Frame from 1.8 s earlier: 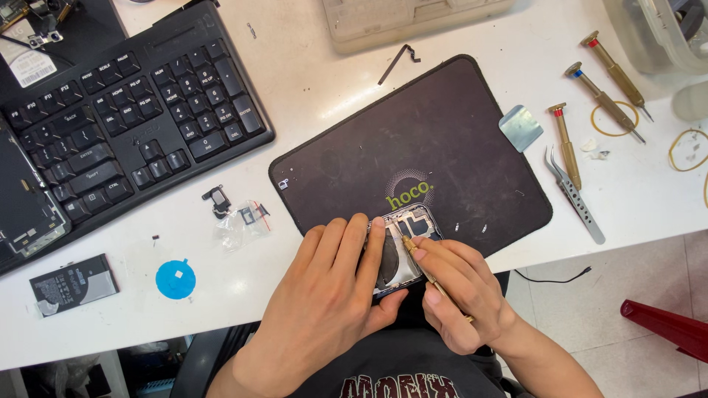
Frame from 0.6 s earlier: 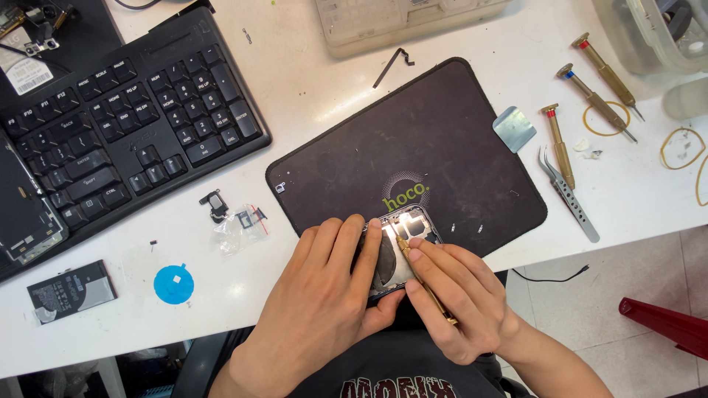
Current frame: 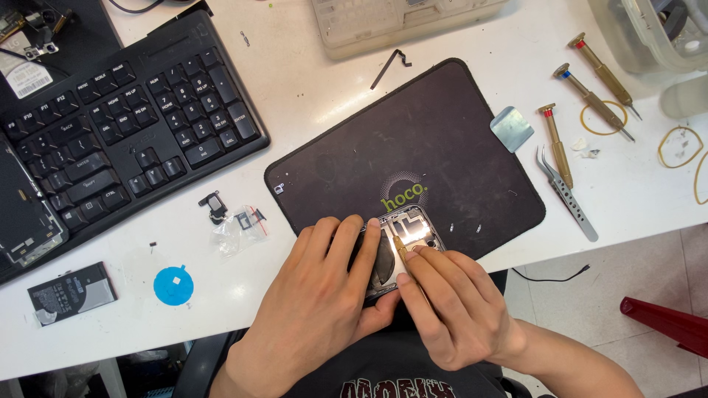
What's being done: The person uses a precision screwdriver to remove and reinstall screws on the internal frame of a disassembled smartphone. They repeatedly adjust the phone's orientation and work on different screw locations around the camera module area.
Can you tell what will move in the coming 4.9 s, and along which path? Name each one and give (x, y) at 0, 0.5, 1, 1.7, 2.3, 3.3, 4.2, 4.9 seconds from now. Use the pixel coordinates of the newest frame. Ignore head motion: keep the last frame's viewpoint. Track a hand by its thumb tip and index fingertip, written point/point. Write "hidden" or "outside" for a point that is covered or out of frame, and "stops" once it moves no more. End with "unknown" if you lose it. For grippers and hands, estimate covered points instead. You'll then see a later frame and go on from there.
gold precision screwdriver with black collar: (418, 276) (420, 276) (420, 276) (443, 270) (476, 222) (435, 229) (497, 259) (432, 280)
left hand: (394, 297)/(370, 227) (398, 299)/(369, 228) (396, 297)/(370, 228) (397, 300)/(368, 228) (386, 284)/(364, 226) (377, 264)/(372, 222) (399, 302)/(371, 224) (400, 293)/(371, 221)
right hand: (403, 287)/(405, 272) (415, 296)/(414, 276) (414, 301)/(410, 277) (444, 277)/(439, 258) (485, 220)/(496, 177) (441, 228)/(444, 189) (495, 254)/(537, 231) (414, 282)/(425, 296)

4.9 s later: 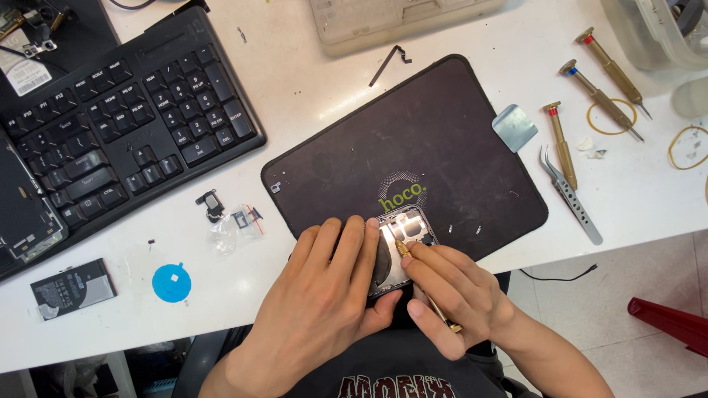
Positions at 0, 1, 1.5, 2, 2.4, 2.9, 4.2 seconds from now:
gold precision screwdriver with black collar: (427, 284) (422, 279) (421, 278) (418, 277) (420, 277) (419, 277) (481, 229)
right hand: (409, 285)/(418, 301) (403, 278)/(409, 287) (410, 283)/(409, 285) (406, 292)/(405, 283) (409, 286)/(412, 279) (405, 291)/(409, 277) (495, 221)/(503, 180)

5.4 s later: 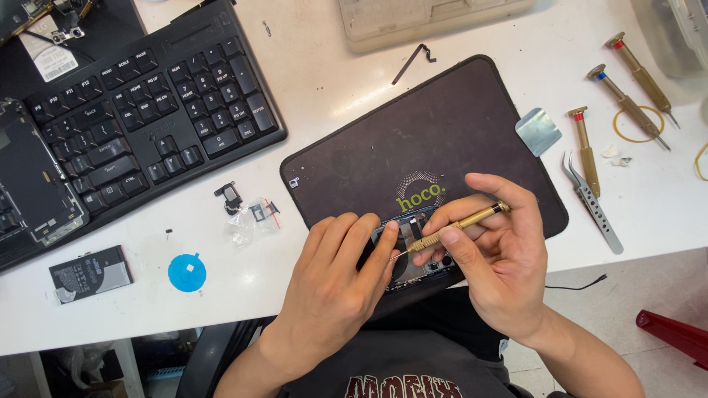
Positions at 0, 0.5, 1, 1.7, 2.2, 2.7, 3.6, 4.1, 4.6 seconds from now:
gold precision screwdriver with black collar: (454, 229) (454, 229) (475, 232) (446, 282) (442, 275) (441, 275) (446, 276) (465, 237) (468, 235)
left hand: (395, 258)/(393, 224) (394, 261)/(392, 223) (418, 306)/(391, 228) (407, 297)/(387, 229) (408, 294)/(387, 226) (410, 296)/(388, 227) (408, 297)/(388, 226) (405, 268)/(391, 219) (397, 260)/(395, 219)
right hand: (451, 230)/(469, 177) (451, 232)/(470, 179) (476, 234)/(504, 181) (433, 275)/(440, 296) (434, 270)/(435, 288) (426, 269)/(430, 281) (445, 285)/(450, 282) (473, 225)/(478, 190) (479, 225)/(482, 188)

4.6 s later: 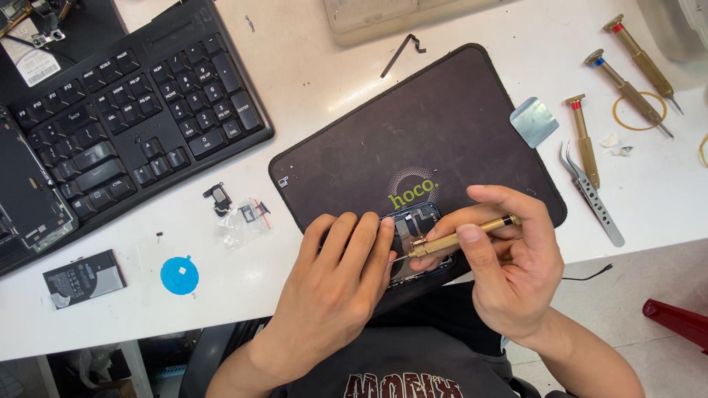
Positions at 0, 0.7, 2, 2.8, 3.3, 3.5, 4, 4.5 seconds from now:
gold precision screwdriver with black collar: (459, 237) (457, 238) (434, 281) (431, 270) (431, 270) (430, 270) (426, 268) (424, 267)
left hand: (388, 263)/(385, 221) (389, 265)/(386, 221) (405, 295)/(377, 224) (409, 291)/(381, 220) (410, 295)/(382, 221) (412, 296)/(381, 223) (407, 287)/(376, 218) (403, 288)/(378, 220)
right hand: (470, 226)/(473, 188) (466, 228)/(469, 191) (425, 278)/(421, 297) (416, 271)/(417, 289) (413, 274)/(415, 288) (409, 276)/(412, 287) (405, 279)/(408, 271) (405, 283)/(410, 269)

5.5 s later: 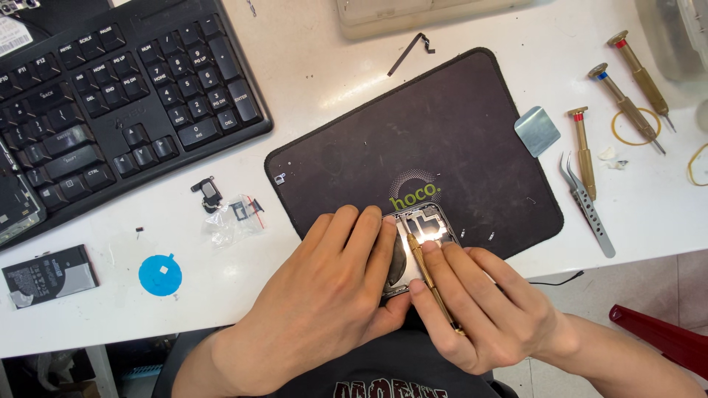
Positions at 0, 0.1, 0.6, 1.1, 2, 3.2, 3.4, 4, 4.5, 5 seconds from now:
open smartphone frame: (388, 259) (388, 259) (387, 259) (388, 259) (388, 261) (375, 263) (376, 260) (376, 300) (384, 307) (386, 321)
gold precision screwdriver with black collar: (430, 277) (430, 278) (429, 276) (425, 273) (428, 275) (560, 262) (538, 240) (492, 294) (495, 284) (481, 312)
left hand: (406, 297)/(381, 227) (406, 295)/(381, 227) (406, 296)/(379, 227) (398, 297)/(379, 222) (397, 296)/(380, 222) (387, 303)/(381, 231) (390, 308)/(371, 225) (386, 321)/(399, 314) (397, 337)/(389, 321) (398, 353)/(382, 341)
right hand: (418, 291)/(421, 278) (419, 301)/(418, 279) (420, 289)/(420, 271) (413, 281)/(401, 260) (418, 292)/(411, 268) (600, 247)/(585, 194) (533, 219)/(499, 180) (452, 286)/(440, 270) (461, 284)/(437, 277) (464, 298)/(432, 279)

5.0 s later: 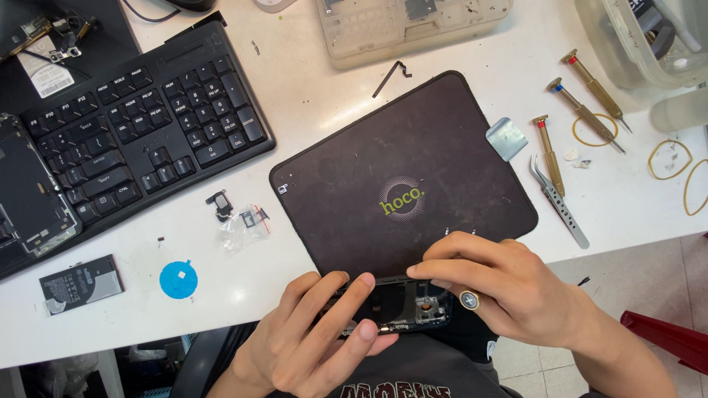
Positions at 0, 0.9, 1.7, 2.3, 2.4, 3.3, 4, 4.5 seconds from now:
open smartphone frame: (378, 306) (384, 313) (398, 256) (406, 252) (405, 248) (398, 253) stops
gold precision screwdriver with black collar: (464, 296) (475, 288) (502, 142) (428, 120) (447, 112) (408, 133) (436, 215) (432, 214)
left hand: (392, 338)/(372, 315) (402, 353)/(382, 328) (413, 294)/(383, 213) (420, 289)/(381, 216) (396, 271)/(374, 225) (366, 249)/(355, 232) (374, 248)/(364, 234) (371, 249)/(366, 239)
right hand: (450, 287)/(418, 267) (446, 289)/(418, 285) (488, 141)/(482, 119) (414, 134)/(430, 71) (434, 128)/(458, 62) (404, 141)/(420, 116) (434, 223)/(458, 191) (430, 222)/(451, 191)

